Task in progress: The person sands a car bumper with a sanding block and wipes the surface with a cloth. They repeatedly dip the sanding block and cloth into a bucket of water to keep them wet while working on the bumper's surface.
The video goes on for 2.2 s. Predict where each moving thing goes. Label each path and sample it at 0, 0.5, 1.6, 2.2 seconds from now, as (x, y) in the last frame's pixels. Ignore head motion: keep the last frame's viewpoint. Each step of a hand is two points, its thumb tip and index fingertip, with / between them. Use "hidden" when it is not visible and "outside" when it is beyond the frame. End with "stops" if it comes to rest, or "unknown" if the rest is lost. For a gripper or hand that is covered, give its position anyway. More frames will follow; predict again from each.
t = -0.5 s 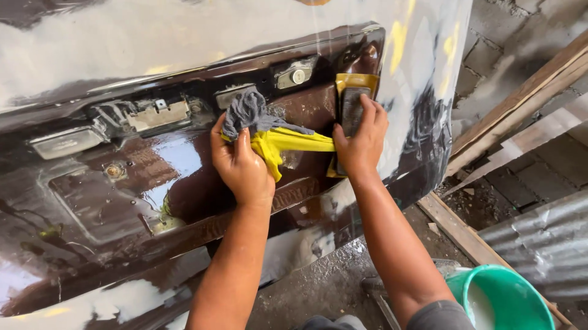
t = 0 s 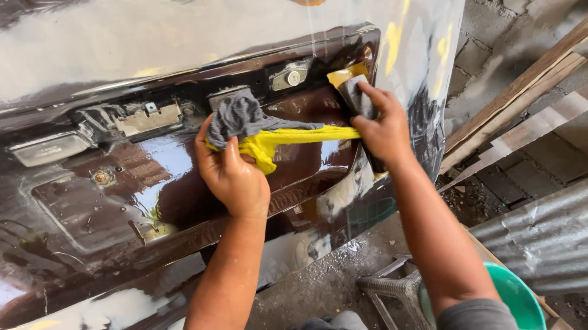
yellow and gray cloth: (244, 131) (266, 116) (281, 133) (282, 134)
sanding block with yellow sandpaper: (364, 110) (369, 98) (376, 148) (387, 98)
left hand: (233, 135)/(217, 116) (256, 120)/(243, 97) (307, 141)/(301, 117) (306, 141)/(303, 118)
right hand: (357, 118)/(364, 80) (368, 116)/(381, 77) (370, 151)/(346, 137) (377, 120)/(350, 101)

